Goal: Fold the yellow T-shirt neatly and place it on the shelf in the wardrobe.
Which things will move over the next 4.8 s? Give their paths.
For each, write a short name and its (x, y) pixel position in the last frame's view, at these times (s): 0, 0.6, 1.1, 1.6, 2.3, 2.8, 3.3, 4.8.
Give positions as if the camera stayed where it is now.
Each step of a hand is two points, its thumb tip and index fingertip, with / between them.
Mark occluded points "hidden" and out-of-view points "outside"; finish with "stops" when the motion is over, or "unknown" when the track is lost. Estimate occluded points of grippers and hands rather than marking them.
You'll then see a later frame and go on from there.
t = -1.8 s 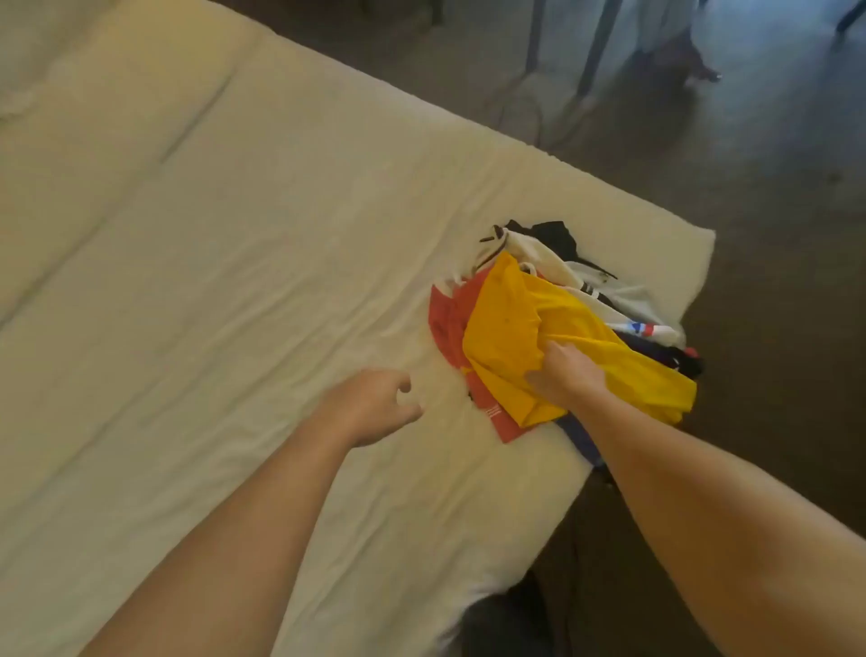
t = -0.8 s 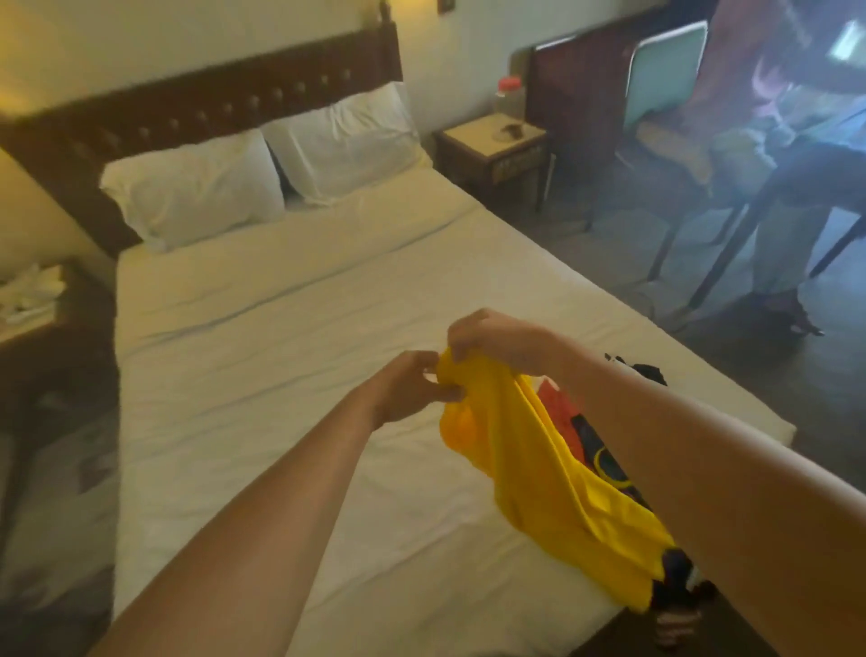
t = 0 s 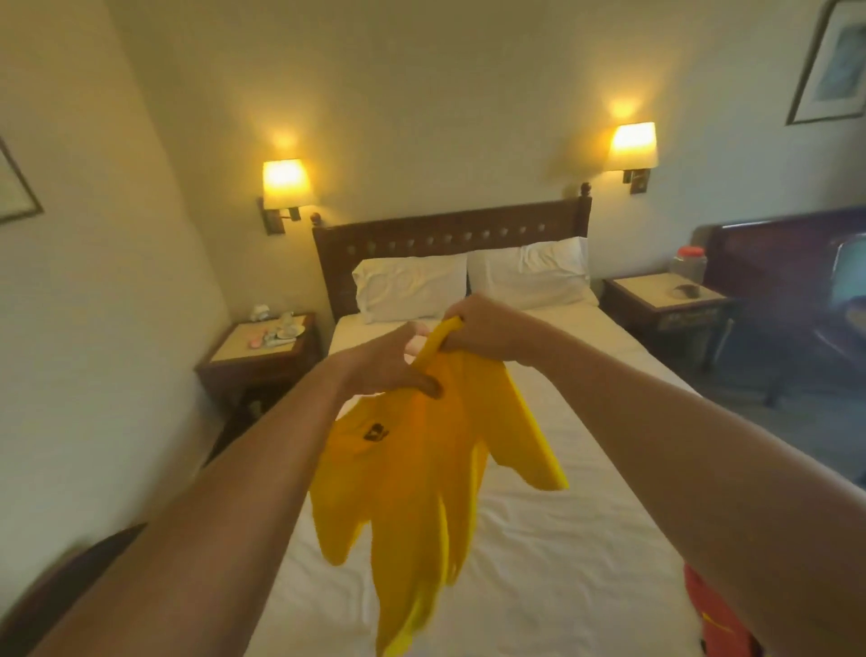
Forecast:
yellow T-shirt: (419, 461) (438, 404) (412, 373) (441, 410) (500, 439) (464, 490) (461, 382) (483, 555)
left hand: (439, 387)/(439, 346) (435, 259)/(443, 275) (416, 200)/(418, 213) (348, 349)/(359, 329) (448, 325)/(450, 341) (408, 399)/(407, 403) (367, 305)/(374, 309) outside
right hand: (437, 341)/(448, 345) (489, 253)/(462, 262) (466, 360)/(459, 360) (474, 262)/(459, 272) (526, 358)/(530, 363) (595, 445)/(585, 438) (556, 318)/(550, 321) (641, 640)/(639, 625)

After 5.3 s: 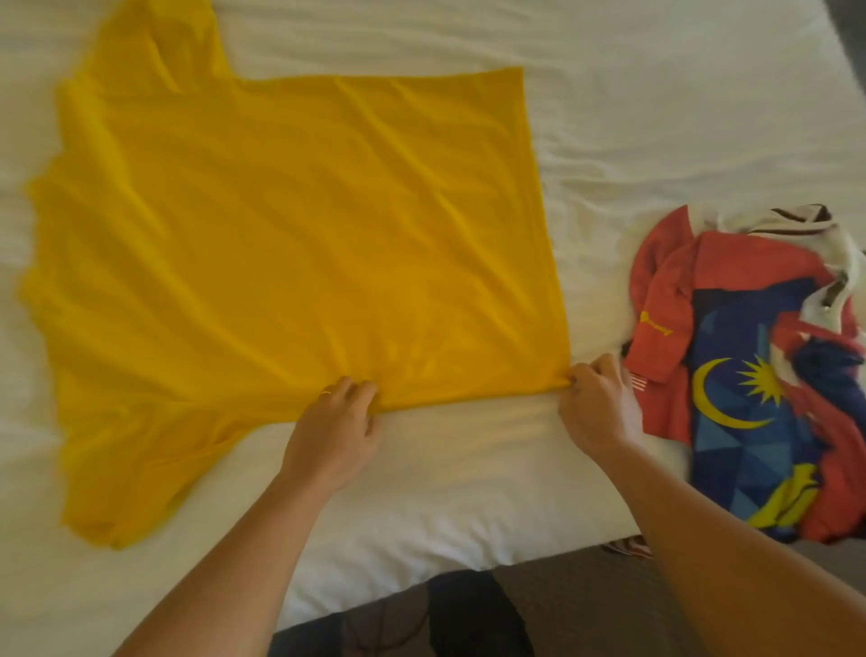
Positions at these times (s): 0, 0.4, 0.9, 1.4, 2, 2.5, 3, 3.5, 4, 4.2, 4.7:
yellow T-shirt: (304, 244) (263, 262) (217, 287) (222, 286) (239, 263) (211, 231) (195, 238) (281, 258) (295, 262) (301, 261) (295, 218)
left hand: (369, 424)/(368, 401) (112, 433)/(68, 432) (75, 507)/(73, 513) (100, 575)/(63, 609) (27, 357)/(35, 370) (68, 323)/(57, 350) (55, 374)/(40, 402) (138, 445)/(111, 408) (211, 477)/(225, 447) (212, 450)/(235, 436) (205, 321)/(199, 339)
right hand: (578, 395)/(575, 387) (327, 439)/(331, 450) (215, 481)/(211, 477) (210, 521)/(229, 534) (149, 303)/(155, 307) (59, 218)/(44, 190) (48, 249)/(43, 228) (373, 444)/(365, 408) (523, 425)/(508, 405) (516, 405)/(507, 386) (509, 294)/(501, 294)

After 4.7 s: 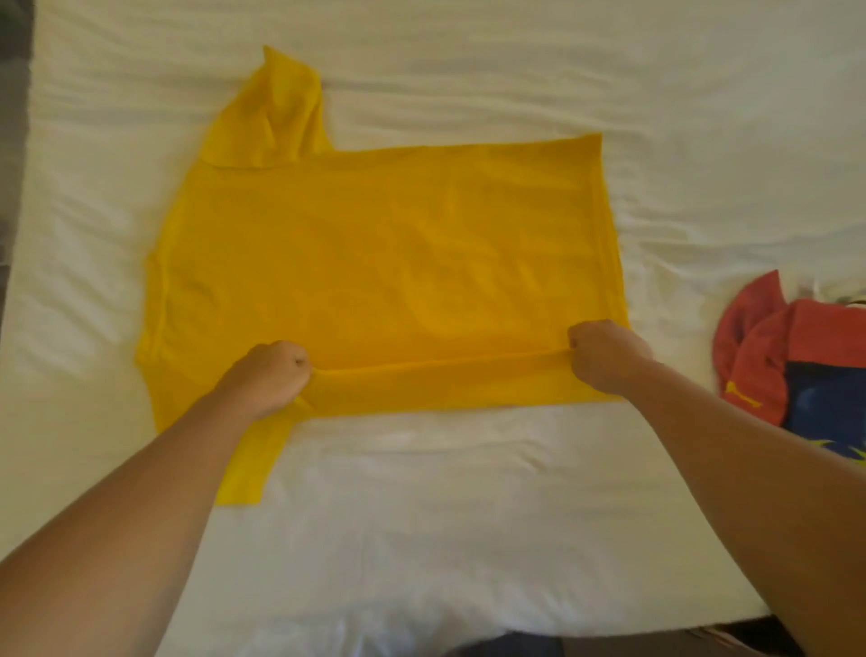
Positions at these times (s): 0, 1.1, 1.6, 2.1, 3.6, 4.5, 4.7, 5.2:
yellow T-shirt: (386, 278) (379, 249) (373, 253) (364, 253) (294, 265) (294, 272) (286, 269) (337, 264)
left hand: (299, 369)/(294, 387) (417, 339)/(402, 292) (339, 361)/(323, 318) (271, 369)/(262, 363) (169, 365)/(164, 379) (212, 366)/(180, 335) (204, 360)/(185, 338) (167, 363)/(163, 335)
right hand: (588, 356)/(578, 354) (510, 320)/(521, 288) (503, 333)/(506, 309) (384, 341)/(380, 322) (217, 266)/(211, 240) (224, 202)/(227, 199) (232, 237)/(240, 231) (352, 348)/(345, 351)

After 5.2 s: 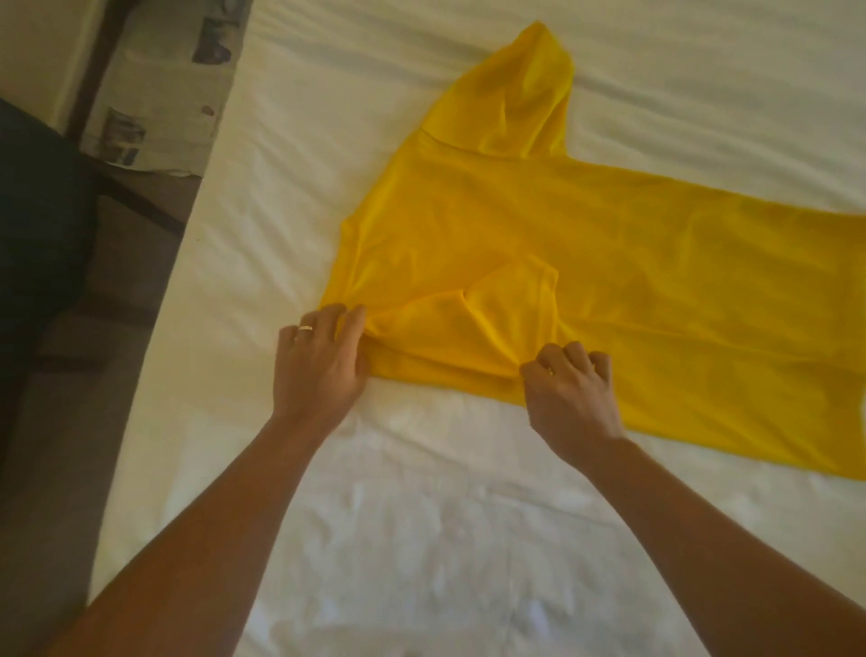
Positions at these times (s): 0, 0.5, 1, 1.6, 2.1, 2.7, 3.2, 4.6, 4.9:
yellow T-shirt: (589, 298) (592, 295) (585, 281) (598, 295) (624, 344) (598, 420) (588, 412) (598, 479) (580, 471)
left hand: (348, 345)/(351, 314) (356, 361)/(350, 356) (380, 329)/(374, 330) (434, 400)/(466, 364) (404, 439)/(456, 401) (533, 487)/(484, 465) (529, 321)/(560, 275) (577, 463)/(546, 455) (616, 471)/(596, 402)
right hand: (550, 386)/(541, 388) (532, 381)/(532, 375) (581, 301)/(569, 287) (696, 442)/(688, 404) (767, 510)/(742, 481) (754, 511)/(754, 503) (757, 378)/(772, 318) (852, 519)/(853, 512) (734, 474)/(743, 429)

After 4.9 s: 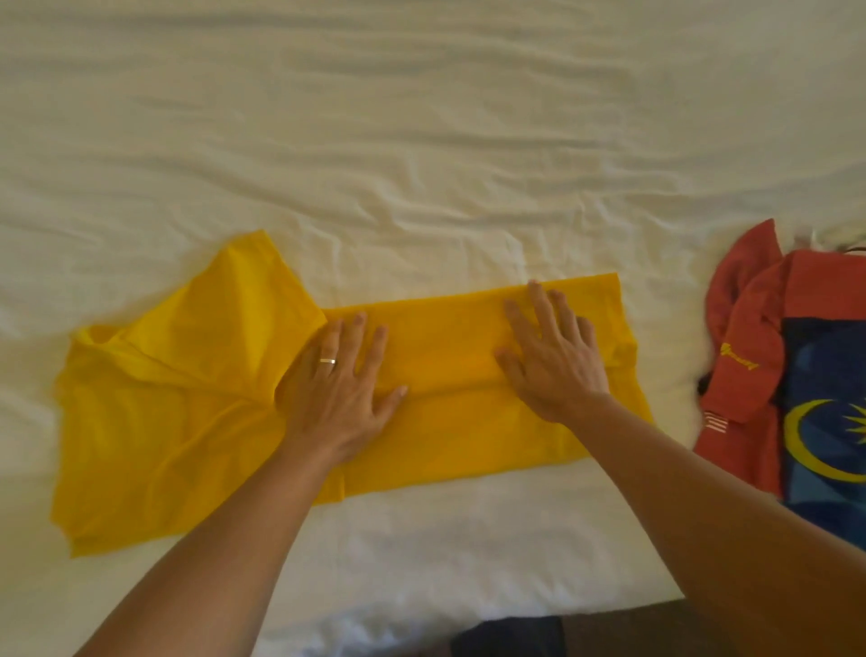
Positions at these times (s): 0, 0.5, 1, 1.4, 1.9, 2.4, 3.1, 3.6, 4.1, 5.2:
yellow T-shirt: (365, 400) (351, 401) (341, 404) (288, 445) (319, 428) (281, 452) (338, 414) (345, 406) (351, 405) (355, 402)
left hand: (398, 387)/(373, 331) (365, 419)/(352, 365) (207, 495)/(158, 452) (65, 471)/(132, 470) (133, 521)/(129, 505) (105, 553)/(81, 607) (146, 397)/(141, 370) (130, 332)/(117, 345) (217, 399)/(205, 346) (616, 486)/(613, 447)
right hand: (502, 351)/(514, 307) (474, 342)/(494, 305) (275, 305)/(300, 282) (128, 459)/(132, 433) (251, 487)/(262, 492) (157, 582)/(174, 515) (286, 361)/(285, 369) (309, 339)/(314, 349) (260, 418)/(279, 361) (595, 313)/(589, 270)

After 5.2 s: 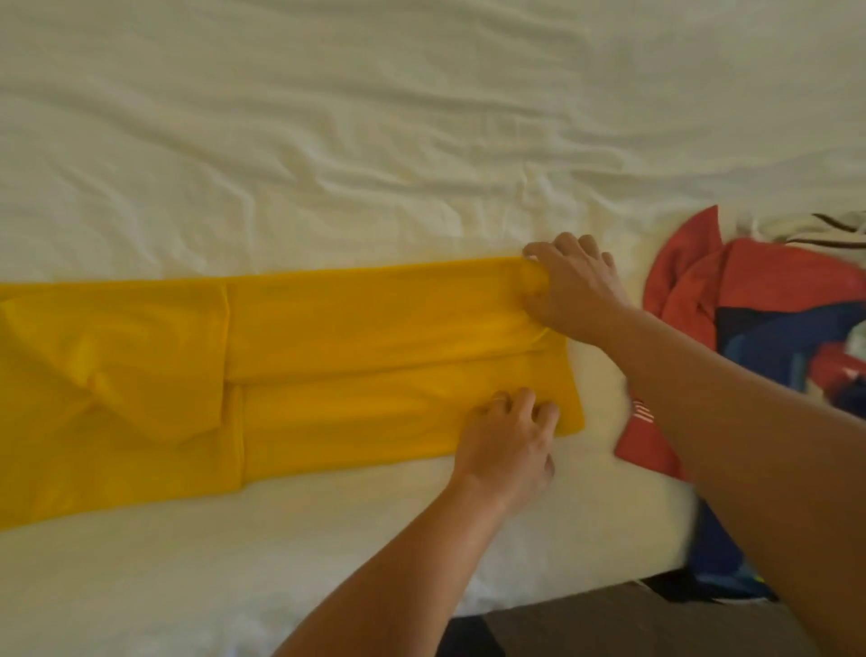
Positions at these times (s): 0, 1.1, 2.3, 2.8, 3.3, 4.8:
yellow T-shirt: (257, 379) (49, 423) (114, 397) (103, 392) (125, 396) (95, 502)
left hand: (537, 476)/(537, 436) (121, 487)/(109, 502) (41, 353)/(8, 300) (27, 468)/(6, 407) outside outside
right hand: (528, 295)/(527, 249) (111, 280)/(112, 264) (151, 374)/(175, 312) (168, 477)/(176, 411) (201, 313)/(195, 273) (214, 442)/(262, 422)

